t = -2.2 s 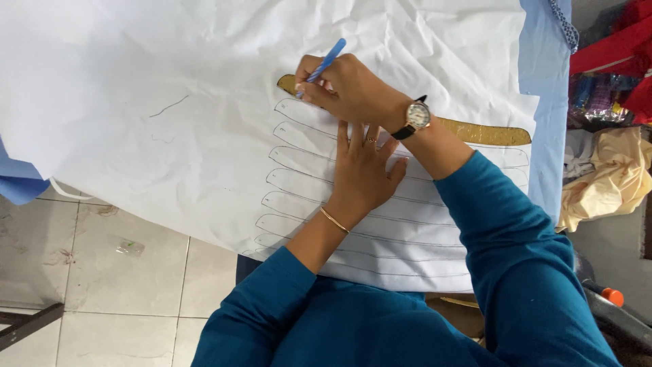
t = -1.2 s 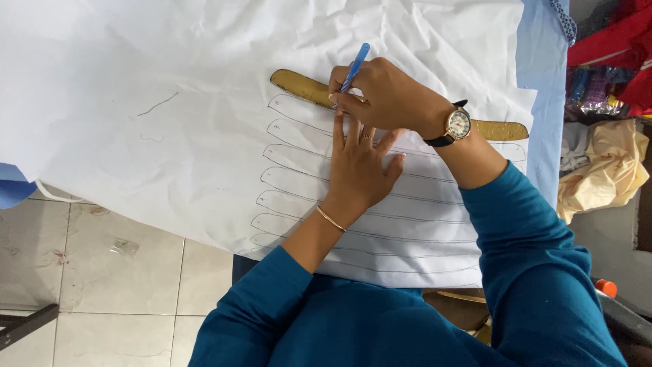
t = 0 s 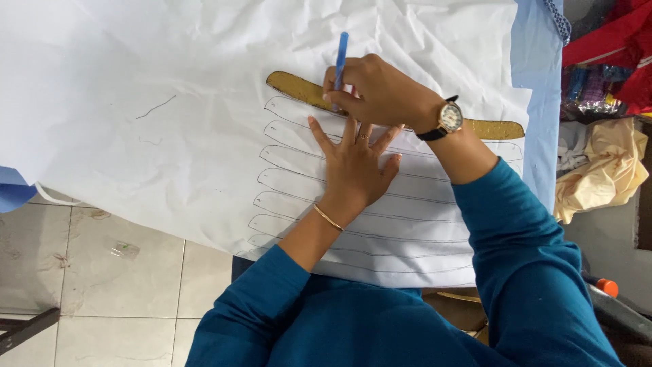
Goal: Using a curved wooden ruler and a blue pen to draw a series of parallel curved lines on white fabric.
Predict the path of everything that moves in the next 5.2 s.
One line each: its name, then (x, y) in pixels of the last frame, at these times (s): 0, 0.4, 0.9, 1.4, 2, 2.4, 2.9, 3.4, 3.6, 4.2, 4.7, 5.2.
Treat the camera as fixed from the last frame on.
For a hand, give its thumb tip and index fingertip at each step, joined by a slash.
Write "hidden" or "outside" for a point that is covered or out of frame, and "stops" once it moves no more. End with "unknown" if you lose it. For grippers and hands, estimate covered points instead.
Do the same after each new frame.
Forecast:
blue pen: (340, 67) (305, 54) (293, 50) (294, 44) (291, 52) (290, 53) (289, 54) (289, 52) (289, 48) (302, 42) (322, 63) (372, 72)
left hand: (400, 152)/(398, 124) (398, 153)/(390, 131) (400, 152)/(391, 127) (400, 151)/(393, 127) (398, 151)/(391, 128) (399, 151)/(391, 125) (398, 152)/(390, 130) (400, 152)/(391, 123) (400, 151)/(391, 123) (400, 152)/(389, 130) (399, 151)/(387, 133) (397, 152)/(391, 128)
right hand: (327, 95)/(330, 100) (281, 76)/(287, 86) (271, 71)/(287, 88) (272, 64)/(293, 88) (270, 72)/(276, 83) (268, 73)/(285, 91) (268, 73)/(275, 83) (267, 70)/(281, 87) (268, 66)/(287, 85) (280, 60)/(305, 82) (311, 74)/(316, 79) (353, 86)/(356, 89)

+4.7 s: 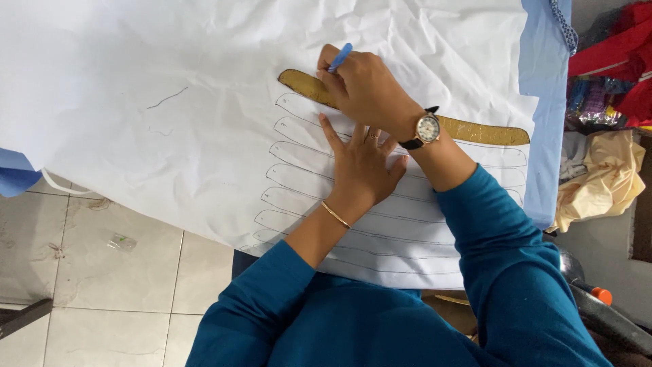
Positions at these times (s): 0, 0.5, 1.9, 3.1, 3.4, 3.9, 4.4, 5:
blue pen: (337, 61) (386, 73) (469, 89) (466, 118) (471, 163) (461, 167) (469, 169) (538, 121)
left hand: (408, 153)/(396, 134) (407, 153)/(400, 129) (410, 152)/(418, 123) (411, 154)/(423, 124) (407, 159)/(416, 125) (374, 134)/(401, 134) (368, 102)/(411, 132) (367, 96)/(412, 130)
right hand: (325, 72)/(330, 77) (366, 85)/(369, 89) (431, 98)/(430, 104) (444, 101)/(435, 96) (459, 144)/(456, 134) (453, 150)/(451, 145) (471, 154)/(464, 154) (495, 123)/(472, 136)

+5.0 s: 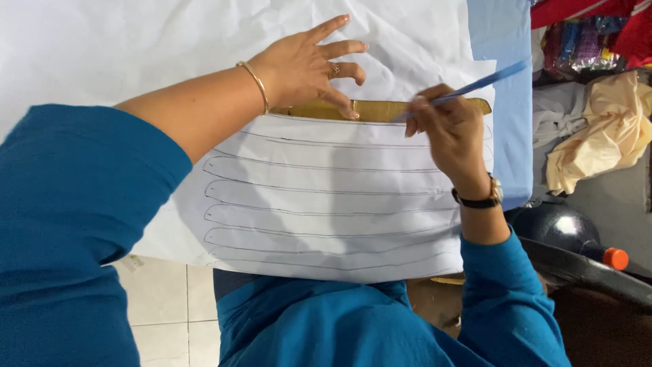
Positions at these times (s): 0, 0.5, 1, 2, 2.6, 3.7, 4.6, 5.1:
blue pen: (464, 91) (420, 114) (412, 109) (413, 120) (403, 119) (349, 116) (539, 85) (438, 134)
left hand: (298, 89)/(353, 117) (305, 86)/(360, 119) (298, 89)/(361, 114) (292, 96)/(360, 114) (298, 88)/(361, 115) (312, 108)/(346, 112) (293, 76)/(363, 118) (298, 82)/(361, 122)
right hand: (416, 101)/(400, 118) (386, 119)/(396, 118) (396, 111)/(395, 112) (398, 119)/(394, 123) (386, 119)/(387, 122) (334, 116)/(335, 116) (513, 84)/(501, 104) (436, 127)/(425, 114)

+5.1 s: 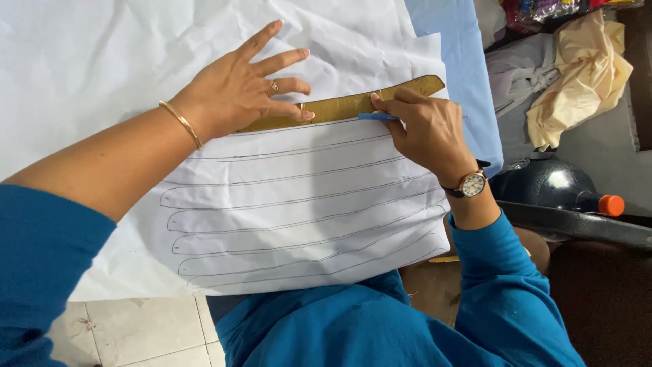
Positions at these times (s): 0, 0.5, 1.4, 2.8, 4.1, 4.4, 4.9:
blue pen: (392, 117) (393, 115) (391, 115) (376, 65) (419, 61) (459, 55) (425, 63)
left hand: (239, 93)/(312, 120) (283, 116)/(289, 124) (295, 72)/(338, 113) (301, 87)/(353, 114) (289, 79)/(365, 111) (295, 83)/(359, 118) (299, 83)/(359, 117)
right hand: (389, 111)/(375, 100) (388, 110)/(374, 103) (391, 110)/(374, 100) (357, 69)/(362, 73) (395, 62)/(403, 73) (435, 53)/(440, 64) (403, 61)/(403, 71)

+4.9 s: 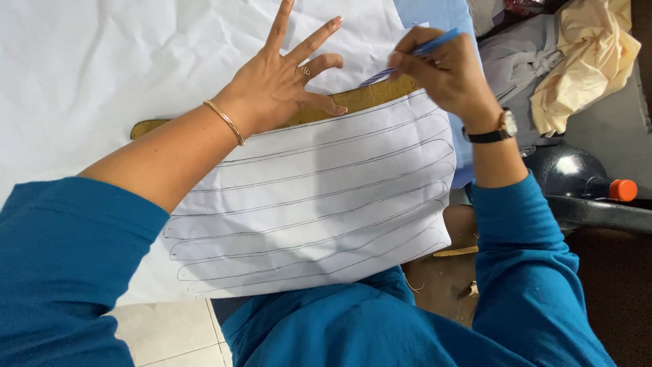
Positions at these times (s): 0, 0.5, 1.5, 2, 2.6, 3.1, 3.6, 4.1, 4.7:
blue pen: (412, 57) (347, 70) (357, 66) (474, 47) (449, 85) (430, 86) (405, 95) (507, 64) (418, 98)
left hand: (287, 85)/(350, 115) (291, 84)/(358, 110) (290, 86)/(357, 112) (280, 78)/(352, 110) (295, 88)/(348, 111) (291, 85)/(346, 112) (290, 87)/(345, 112) (272, 85)/(343, 115) (301, 100)/(337, 111)
right hand: (389, 57)/(390, 67) (326, 79)/(325, 81) (342, 68)/(341, 80) (457, 40)/(452, 56) (442, 73)/(432, 91) (421, 76)/(414, 87) (399, 87)/(392, 95) (504, 48)/(485, 66) (419, 87)/(407, 82)

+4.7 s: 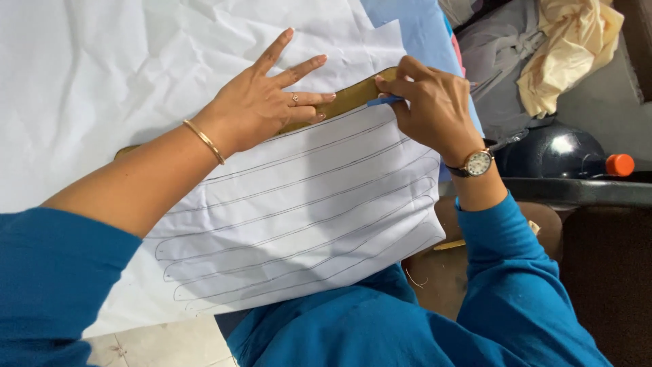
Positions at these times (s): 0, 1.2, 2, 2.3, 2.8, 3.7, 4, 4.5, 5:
blue pen: (392, 99) (464, 48) (395, 53) (389, 56) (429, 38) (443, 54) (442, 64) (430, 56) (397, 62)
left hand: (277, 113)/(315, 119) (296, 70)/(372, 104) (299, 84)/(364, 103) (298, 85)/(364, 100) (304, 88)/(364, 103) (305, 89)/(365, 103) (305, 87)/(365, 104) (300, 86)/(369, 104) (299, 92)/(367, 103)
right hand: (392, 88)/(380, 84) (457, 40)/(431, 49) (369, 57)/(372, 68) (365, 58)/(370, 72) (401, 35)/(403, 58) (419, 50)/(426, 64) (417, 59)/(429, 72) (405, 51)/(415, 64) (371, 62)/(382, 72)

